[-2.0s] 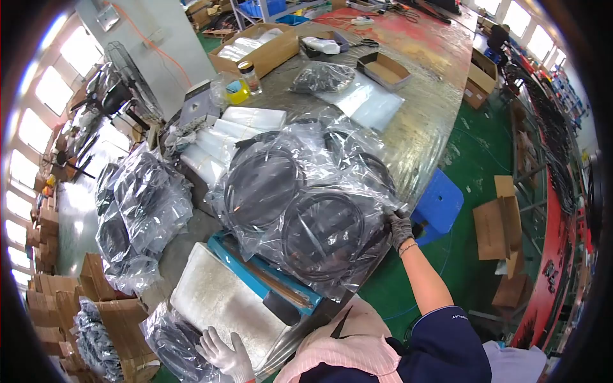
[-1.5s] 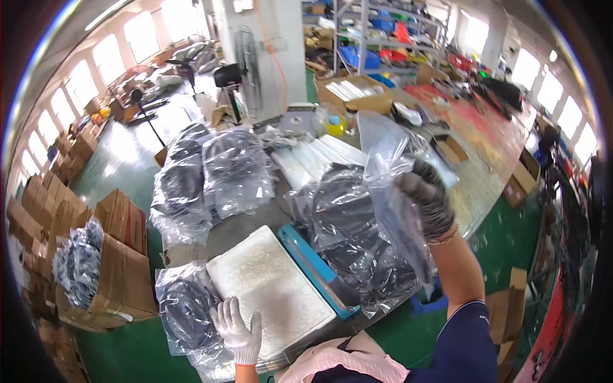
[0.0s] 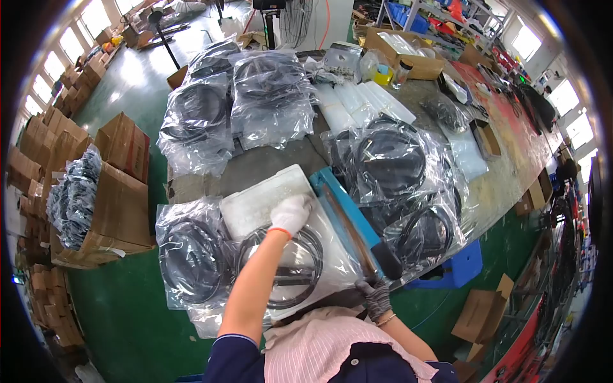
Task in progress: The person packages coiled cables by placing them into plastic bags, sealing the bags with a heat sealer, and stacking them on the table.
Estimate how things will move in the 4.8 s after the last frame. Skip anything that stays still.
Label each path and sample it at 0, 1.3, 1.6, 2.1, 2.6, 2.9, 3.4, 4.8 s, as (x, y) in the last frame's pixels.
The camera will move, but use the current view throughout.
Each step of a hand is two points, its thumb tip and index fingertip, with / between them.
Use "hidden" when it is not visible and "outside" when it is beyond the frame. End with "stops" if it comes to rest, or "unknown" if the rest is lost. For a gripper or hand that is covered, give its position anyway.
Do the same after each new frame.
clear bag with coiled black cable: (283, 266) (304, 251) (303, 252) (303, 251) (306, 253) (303, 253) (273, 278) (196, 255)
blue heat sealer: (354, 228) (342, 214) (343, 213) (341, 215) (343, 215) (345, 220) (353, 226) (353, 226)
left hand: (310, 204)/(309, 201) (295, 264)/(286, 243) (294, 267)/(283, 245) (294, 266)/(282, 245) (294, 236)/(284, 216) (301, 230)/(288, 214) (242, 302)/(231, 283) (175, 251)/(168, 233)
right hand: (358, 283)/(361, 284) (358, 262)/(358, 240) (359, 261)/(359, 241) (361, 257)/(360, 240) (363, 263)/(363, 241) (369, 262)/(368, 244) (311, 300)/(313, 272) (186, 264)/(177, 242)

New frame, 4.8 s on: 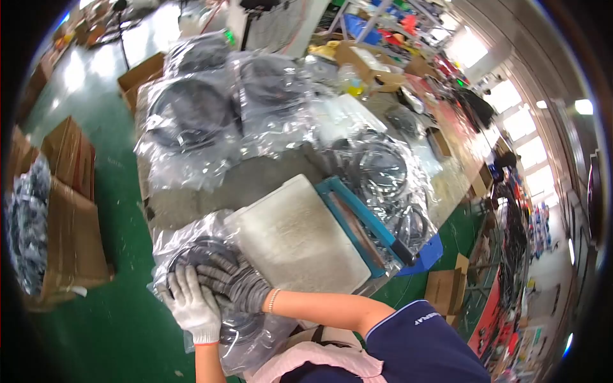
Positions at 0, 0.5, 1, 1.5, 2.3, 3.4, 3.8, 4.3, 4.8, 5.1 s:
clear bag with coiled black cable: (380, 170) (380, 170) (380, 170) (383, 170) (436, 127) (368, 275) (341, 249) (331, 256) (336, 252) (346, 242)
blue heat sealer: (364, 225) (364, 225) (364, 225) (364, 225) (364, 225) (364, 225) (364, 225) (360, 226) (363, 212) (360, 208)
left hand: (203, 289)/(188, 268) (253, 301)/(234, 282) (344, 266)/(329, 254) (341, 280)/(331, 269) (334, 298)/(318, 287) (359, 259)/(358, 250) (356, 192)/(347, 192) (345, 200)/(333, 199) (340, 199)/(331, 199) (346, 238)/(338, 220)
right hand: (217, 301)/(200, 277) (339, 304)/(335, 297) (413, 191)/(410, 190) (419, 186)/(418, 188) (475, 129)/(476, 119) (441, 261)/(439, 242) (386, 268)/(385, 265) (382, 250)/(381, 246) (377, 257)/(372, 238) (375, 256)/(373, 235)

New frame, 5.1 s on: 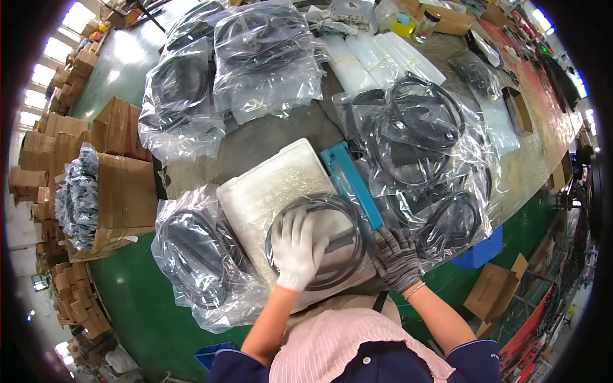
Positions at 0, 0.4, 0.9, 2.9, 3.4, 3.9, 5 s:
clear bag with coiled black cable: (318, 241) (310, 241) (311, 243) hidden hidden (289, 317) (149, 320)
blue heat sealer: (357, 196) (351, 199) (351, 199) hidden hidden hidden (309, 256)
left hand: (323, 235)/(310, 211) (303, 258)/(285, 237) (304, 258)/(287, 237) unknown

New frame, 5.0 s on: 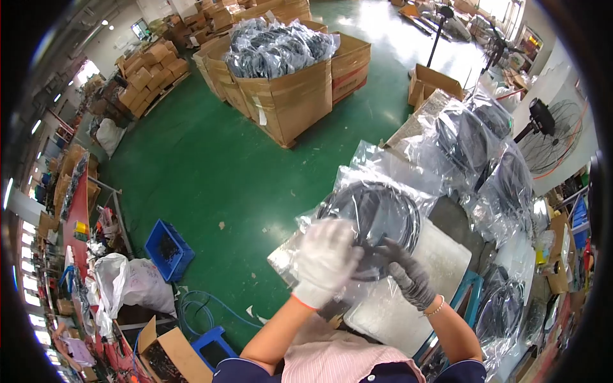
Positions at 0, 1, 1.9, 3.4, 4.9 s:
white work glove: hidden (425, 244) (458, 276) (450, 274) hidden
left hand: (356, 251)/(354, 225) (369, 364)/(398, 342) unknown
right hand: (389, 264)/(381, 248) (454, 225)/(444, 220) (491, 255)/(486, 248) (468, 258)/(474, 247) (387, 228)/(386, 214)

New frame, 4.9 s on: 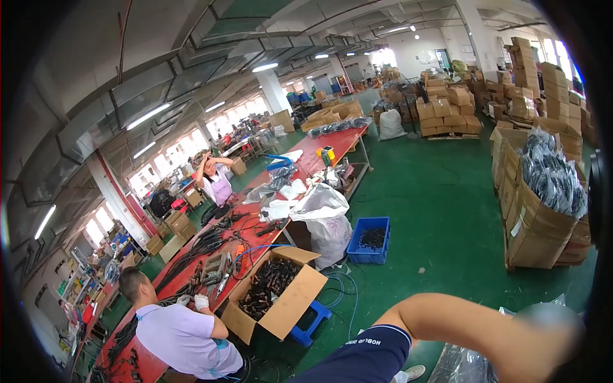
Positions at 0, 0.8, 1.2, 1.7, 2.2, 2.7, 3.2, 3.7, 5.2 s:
right hand: (535, 353)/(540, 346) (535, 365)/(537, 362) unknown

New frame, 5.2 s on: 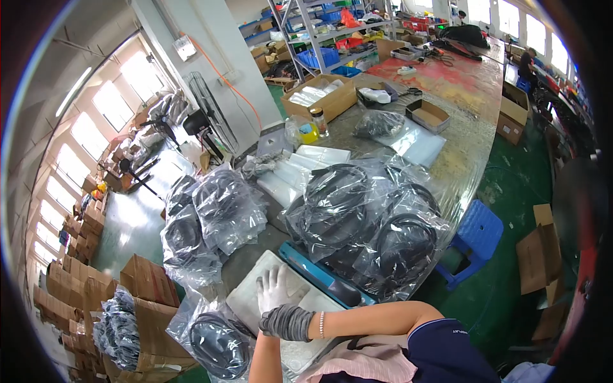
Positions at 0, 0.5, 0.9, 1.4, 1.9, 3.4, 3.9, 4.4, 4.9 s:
clear bag with coiled black cable: (335, 208) (335, 208) (339, 207) (324, 207) (258, 217) (299, 319) (293, 313) hidden hidden
blue heat sealer: (324, 280) (324, 280) (324, 280) (324, 280) (324, 280) (327, 276) (294, 269) (290, 267) (287, 264)
left hand: (300, 286)/(281, 269) (296, 333)/(284, 330) (297, 337)/(289, 335) (282, 348)/(280, 347) (257, 335)/(243, 325) (298, 261)/(294, 263) (284, 265)/(283, 269) unknown
right hand: (271, 328)/(270, 326) (378, 202)/(378, 204) (380, 191)/(378, 198) (340, 159)/(338, 153) (249, 160)/(234, 144) (371, 299)/(369, 298) (334, 301)/(325, 282) unknown

